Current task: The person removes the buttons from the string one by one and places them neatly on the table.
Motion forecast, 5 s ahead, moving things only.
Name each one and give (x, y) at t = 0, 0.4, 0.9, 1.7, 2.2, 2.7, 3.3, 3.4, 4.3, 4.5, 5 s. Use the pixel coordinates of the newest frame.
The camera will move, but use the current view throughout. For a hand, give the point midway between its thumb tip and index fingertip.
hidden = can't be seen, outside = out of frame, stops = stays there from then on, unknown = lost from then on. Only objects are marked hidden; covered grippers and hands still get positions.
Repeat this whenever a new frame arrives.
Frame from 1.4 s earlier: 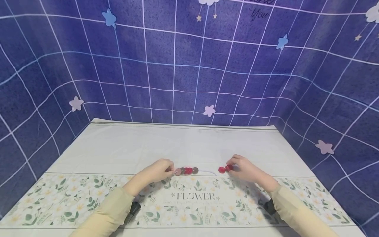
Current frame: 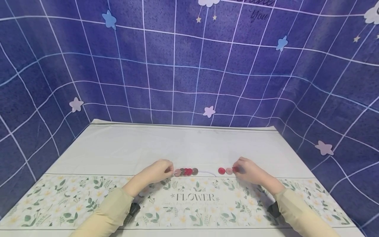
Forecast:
right hand: (231, 171) (231, 171) (230, 171) (230, 171) (225, 168) (221, 168) (216, 168) (215, 168) (209, 168) (208, 168) (204, 168)

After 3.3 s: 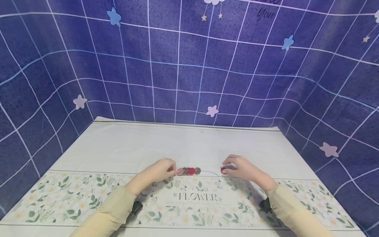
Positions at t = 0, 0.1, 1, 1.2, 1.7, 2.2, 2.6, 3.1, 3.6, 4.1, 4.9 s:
right hand: (219, 167) (218, 167) (212, 167) (210, 168) (207, 168) (204, 168) (201, 168) (198, 168) (195, 169) (194, 171) (193, 172)

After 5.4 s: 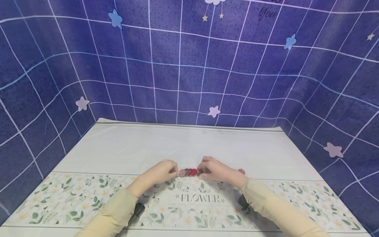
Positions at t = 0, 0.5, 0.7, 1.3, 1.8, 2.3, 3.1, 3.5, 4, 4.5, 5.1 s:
brown button: (200, 172) (200, 172) (200, 171) (200, 172) (202, 170) (203, 170) (207, 170) (210, 170) (212, 169) (215, 169) (218, 169)
right hand: (194, 174) (194, 173) (194, 173) (194, 173) (196, 172) (198, 172) (202, 171) (204, 171) (206, 171) (209, 170) (212, 171)

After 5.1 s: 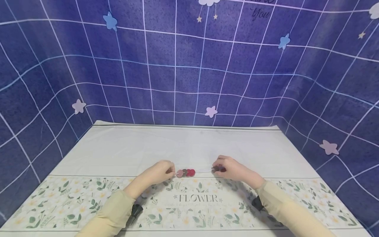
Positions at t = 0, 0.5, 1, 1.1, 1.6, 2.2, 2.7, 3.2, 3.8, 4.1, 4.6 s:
brown button: (216, 169) (219, 168) (221, 168) (222, 168) (223, 168) (226, 168) (228, 168) (230, 168) (231, 169) stops
right hand: (210, 171) (213, 170) (215, 169) (215, 169) (217, 169) (220, 169) (222, 169) (224, 169) (226, 169) stops

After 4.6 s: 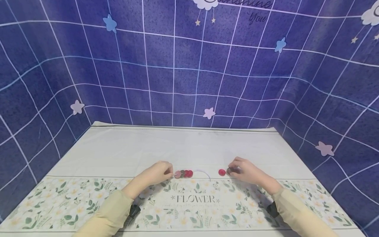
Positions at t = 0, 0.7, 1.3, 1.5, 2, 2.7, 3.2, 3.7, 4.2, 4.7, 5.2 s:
brown button: (231, 169) (235, 169) (239, 168) (240, 168) (242, 169) (243, 171) (243, 171) (243, 171) (243, 171) (243, 171) hidden
right hand: (226, 170) (230, 170) (234, 168) (235, 168) (237, 170) (239, 171) (238, 172) (238, 172) (237, 172) (237, 170) (233, 167)

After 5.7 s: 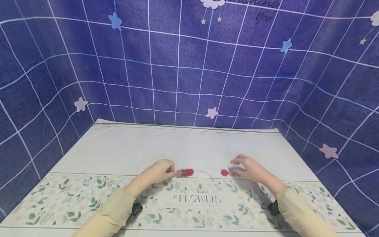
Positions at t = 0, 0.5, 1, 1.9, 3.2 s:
right hand: (228, 166) (222, 166) (215, 167) (206, 168) (195, 169)

